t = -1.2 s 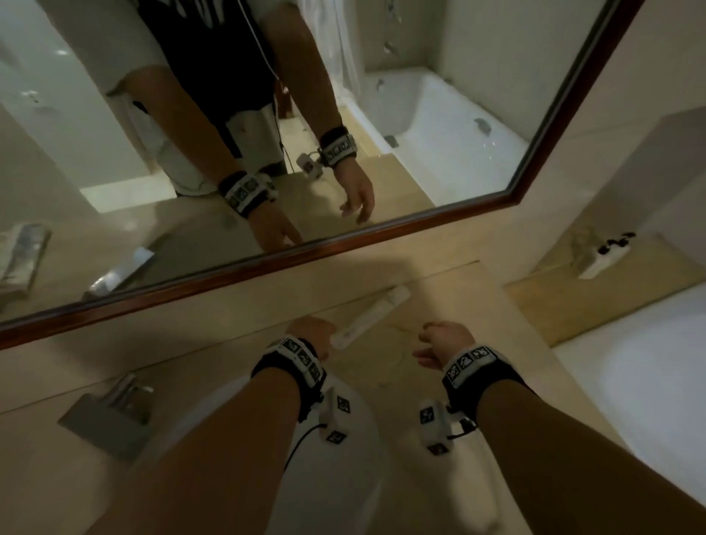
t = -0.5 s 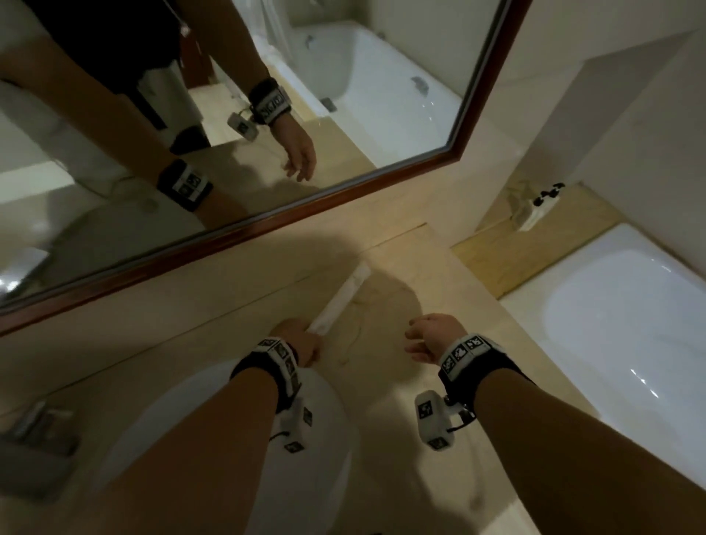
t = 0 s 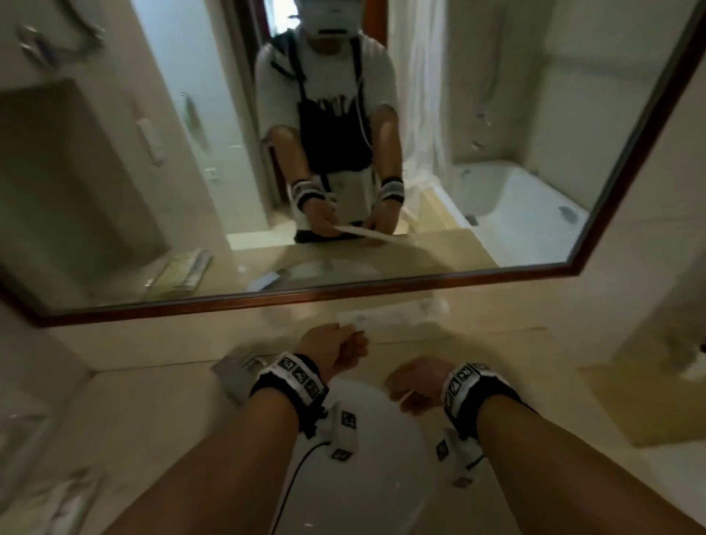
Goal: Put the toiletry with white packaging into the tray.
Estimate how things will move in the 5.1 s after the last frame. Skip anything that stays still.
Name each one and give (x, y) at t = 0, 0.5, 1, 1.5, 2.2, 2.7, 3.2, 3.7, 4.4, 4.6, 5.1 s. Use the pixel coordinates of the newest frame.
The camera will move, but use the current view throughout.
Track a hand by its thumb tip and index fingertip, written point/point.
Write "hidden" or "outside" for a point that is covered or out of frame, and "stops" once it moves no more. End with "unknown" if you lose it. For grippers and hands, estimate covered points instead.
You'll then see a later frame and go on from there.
long white toiletry packet: (393, 313) (149, 353) outside outside outside outside outside outside outside outside outside
left hand: (352, 328)/(361, 336) (119, 428)/(141, 423) outside outside outside outside outside outside outside outside outside
right hand: (388, 385)/(389, 387) (100, 392)/(126, 412) outside (53, 490)/(57, 500) (68, 507)/(92, 497) (67, 526)/(52, 519) outside/(22, 531) outside outside outside (53, 521)/(55, 484)

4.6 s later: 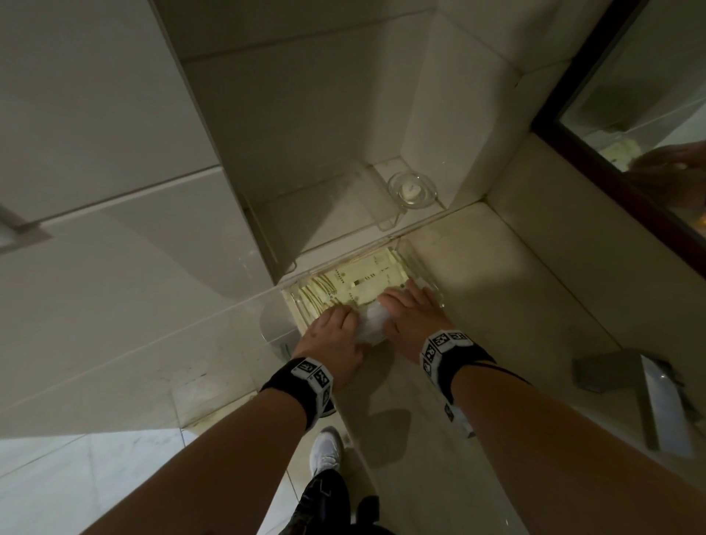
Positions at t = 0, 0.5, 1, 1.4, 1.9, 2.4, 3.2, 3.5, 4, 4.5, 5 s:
long white toiletry packet: (373, 315) (387, 307) (389, 305) (376, 307) (376, 307) (365, 283) (363, 279) (364, 278) (363, 276) (359, 269) (349, 257)
clear plastic tray with toiletry packets: (361, 293) (361, 293) (361, 293) (363, 300) (362, 293) (350, 271) (347, 266) (349, 265) (349, 263) (345, 251) (335, 239)
left hand: (368, 341)/(358, 310) (374, 366)/(380, 317) (379, 361)/(382, 314) (300, 312)/(290, 320) (310, 319)/(310, 325) (303, 297)/(304, 304) (319, 272)/(309, 292) (331, 278)/(310, 292) (331, 281)/(312, 289) (332, 272)/(320, 284) (324, 266)/(319, 276)
right hand: (388, 321)/(380, 294) (419, 308)/(434, 280) (419, 312)/(435, 287) (416, 315)/(409, 325) (411, 312)/(401, 315) (401, 291)/(391, 296) (390, 284)/(386, 293) (393, 284)/(387, 292) (394, 278)/(388, 284) (384, 264)/(384, 276) (374, 242)/(379, 262)

